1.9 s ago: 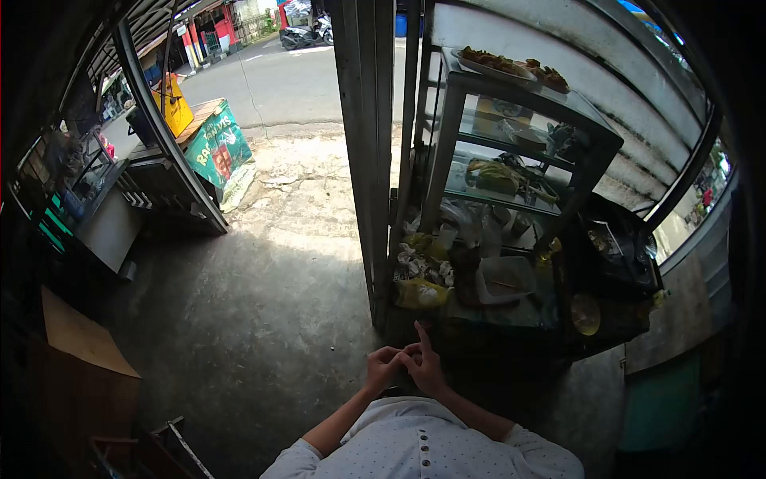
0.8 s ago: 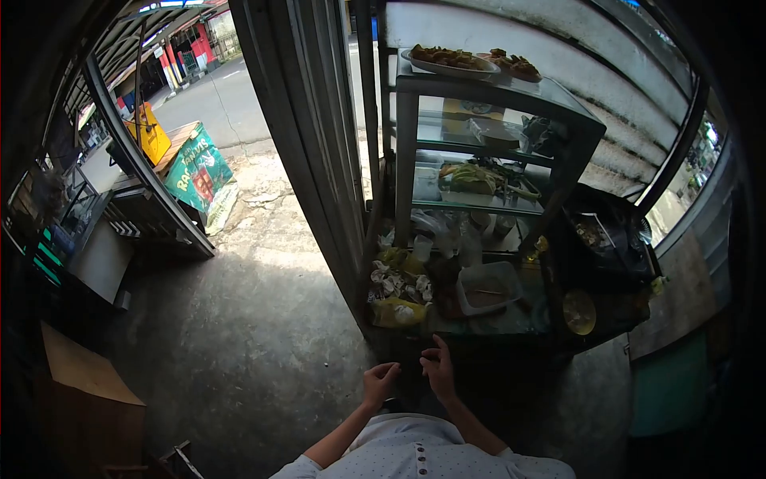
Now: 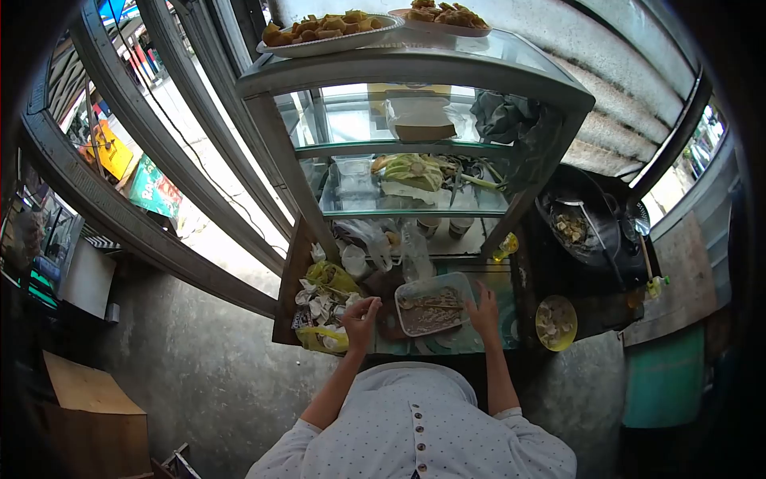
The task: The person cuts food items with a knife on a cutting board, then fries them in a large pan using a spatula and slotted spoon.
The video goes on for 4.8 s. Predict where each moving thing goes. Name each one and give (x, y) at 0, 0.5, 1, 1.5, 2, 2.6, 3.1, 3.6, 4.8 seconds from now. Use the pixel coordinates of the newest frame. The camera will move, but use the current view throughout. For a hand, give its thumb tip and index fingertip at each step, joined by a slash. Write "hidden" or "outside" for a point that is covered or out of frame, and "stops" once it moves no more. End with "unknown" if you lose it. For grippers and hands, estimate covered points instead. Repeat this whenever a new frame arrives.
clear rectangular plastic container: (434, 304) (434, 310) (426, 310) (435, 305) (466, 284) (478, 279) (472, 282) stops
wooden-handled knife: hidden hidden hidden hidden hidden (482, 314) (472, 320) (468, 348) (428, 326)
small pale yellow food piece: hidden hidden hidden hidden (384, 242) (401, 272) (406, 302) (409, 311) (405, 314)
left hand: (376, 302)/(376, 298) (389, 269)/(387, 269) (396, 235)/(394, 233) (386, 238)/(381, 233) (381, 246)/(384, 244) (398, 273)/(402, 267) (408, 304)/(405, 297) (412, 313)/(408, 306) (409, 313)/(404, 308)
right hand: (469, 301)/(479, 283) (473, 311)/(473, 307) (465, 316)/(467, 310) (475, 306)/(477, 300) (503, 286)/(505, 281) (517, 298)/(510, 292) (469, 328)/(479, 324) (463, 359)/(461, 357) (436, 334)/(438, 343)

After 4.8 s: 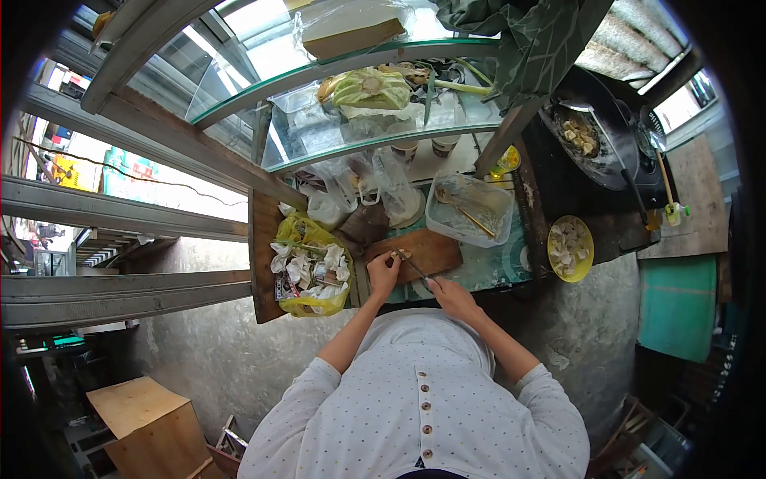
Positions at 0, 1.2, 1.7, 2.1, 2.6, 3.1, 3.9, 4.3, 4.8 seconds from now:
wooden-handled knife: (421, 273) (431, 271) (441, 273) (458, 275) (455, 275) (454, 266) (432, 276) (429, 279) (437, 285)
left hand: (399, 255)/(393, 250) (400, 255)/(394, 249) (401, 256)/(394, 250) (412, 248)/(403, 238) (395, 242)/(388, 239) (309, 263)/(303, 258) (401, 255)/(396, 248) (393, 258)/(396, 252) (403, 268)/(404, 263)
right hand: (432, 282)/(436, 289) (440, 276)/(446, 285) (452, 281)/(458, 287) (466, 284)/(470, 290) (465, 286)/(468, 293) (459, 278)/(461, 287) (439, 280)/(442, 286) (440, 286)/(442, 288) (445, 295)/(451, 297)

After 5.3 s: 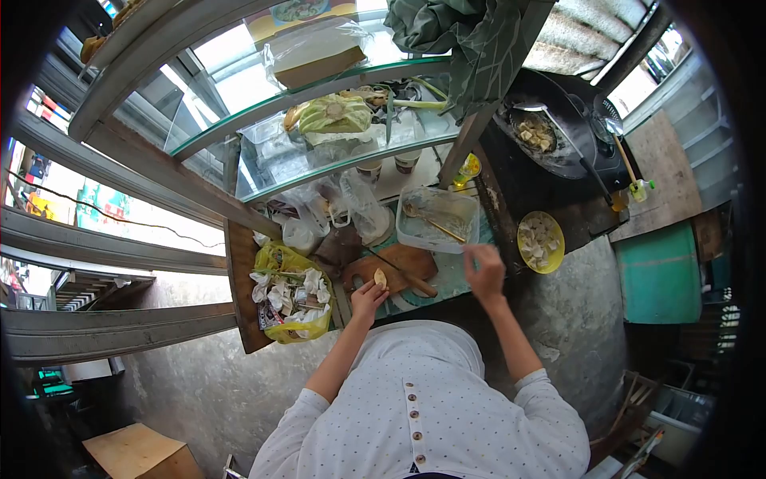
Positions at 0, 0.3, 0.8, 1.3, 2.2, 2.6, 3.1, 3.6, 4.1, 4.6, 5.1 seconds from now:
long metal spatula with black handle: (570, 143) (570, 143) (582, 160) (580, 155) (605, 164) (587, 171) (584, 163) (567, 151) (573, 146) (576, 154) (587, 183)
right hand: (470, 255)/(468, 251) (595, 199)/(609, 183) (615, 213)/(621, 206) (509, 243)/(510, 227) (642, 220)/(648, 220) (620, 221)/(628, 220) (606, 212)/(612, 217) (594, 199)/(601, 199) (591, 190)/(597, 194) (591, 201)/(597, 205) (611, 241)/(616, 244)

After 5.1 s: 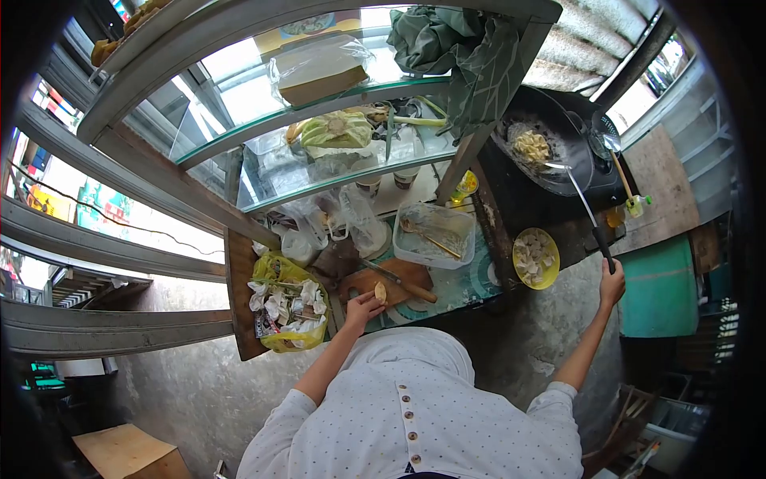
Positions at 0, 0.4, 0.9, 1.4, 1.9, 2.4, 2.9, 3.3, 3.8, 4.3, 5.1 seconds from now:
wooden-handled knife: (405, 283) (405, 283) (405, 283) (405, 283) (405, 283) (405, 283) (405, 283) (405, 283) (405, 283) (405, 283) (393, 306)
long metal spatula with black handle: (583, 200) (583, 177) (569, 171) (570, 173) (572, 175) (572, 180) (582, 179) (573, 181) stops
right hand: (605, 257)/(611, 260) (596, 230)/(602, 234) (583, 214)/(588, 217) unknown

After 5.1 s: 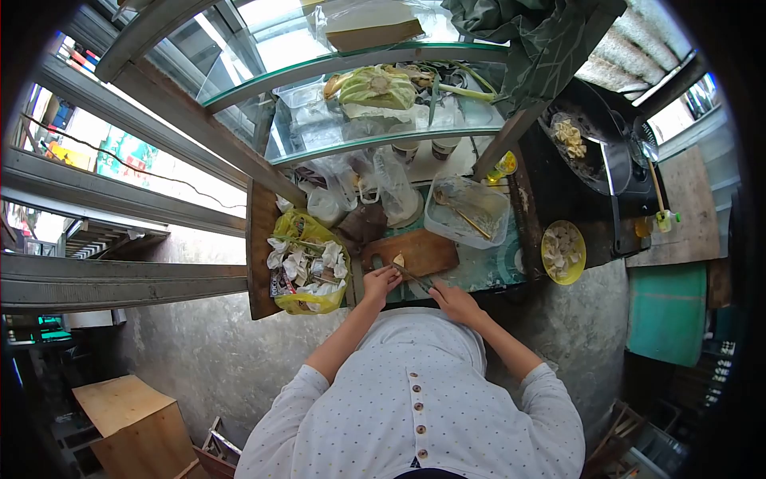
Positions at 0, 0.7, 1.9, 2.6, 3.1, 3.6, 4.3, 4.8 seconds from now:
wooden-handled knife: (416, 279) (411, 274) (412, 265) (418, 262) (434, 261) (436, 262) stops
left hand: (393, 268)/(394, 266) (393, 267)/(393, 265) (395, 266)/(395, 261) (389, 272)/(389, 267) (407, 262)/(401, 255) stops
right hand: (432, 291)/(439, 292) (427, 285)/(430, 283) (423, 274)/(429, 273) (432, 273)/(439, 271) (444, 274)/(448, 274) (444, 273)/(447, 274) stops

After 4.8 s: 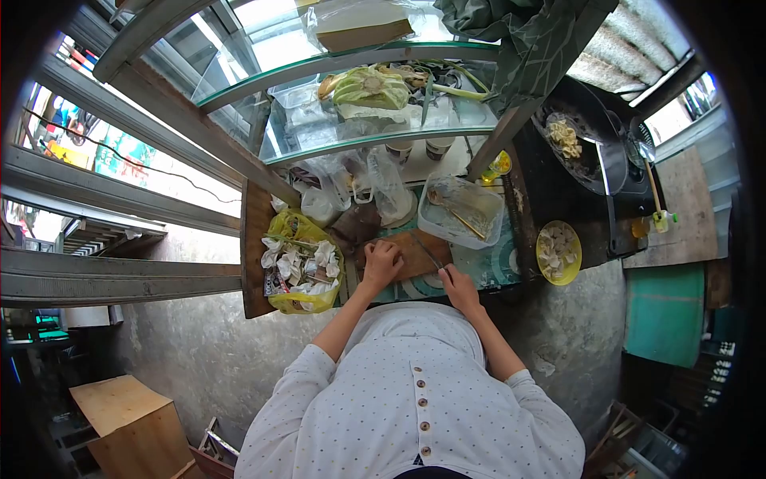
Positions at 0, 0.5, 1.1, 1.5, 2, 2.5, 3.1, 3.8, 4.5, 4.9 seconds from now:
wooden-handled knife: (434, 259) (433, 266) (431, 268) (417, 275) (414, 277) (406, 280) (401, 267) stops
left hand: (399, 258)/(399, 252) (269, 248)/(265, 242) (393, 272)/(390, 264) (390, 269)/(387, 261) (387, 263)/(388, 262) (387, 265)/(391, 264) (390, 266)/(392, 265) (388, 267)/(390, 266) (390, 269)/(389, 265) (397, 264)/(389, 260)
right hand: (443, 272)/(446, 274) (443, 277)/(445, 278) (440, 279)/(443, 280) (426, 285)/(430, 286) (425, 287)/(429, 290) (424, 291)/(428, 292) (415, 279)/(420, 280) (413, 275)/(419, 274) stops

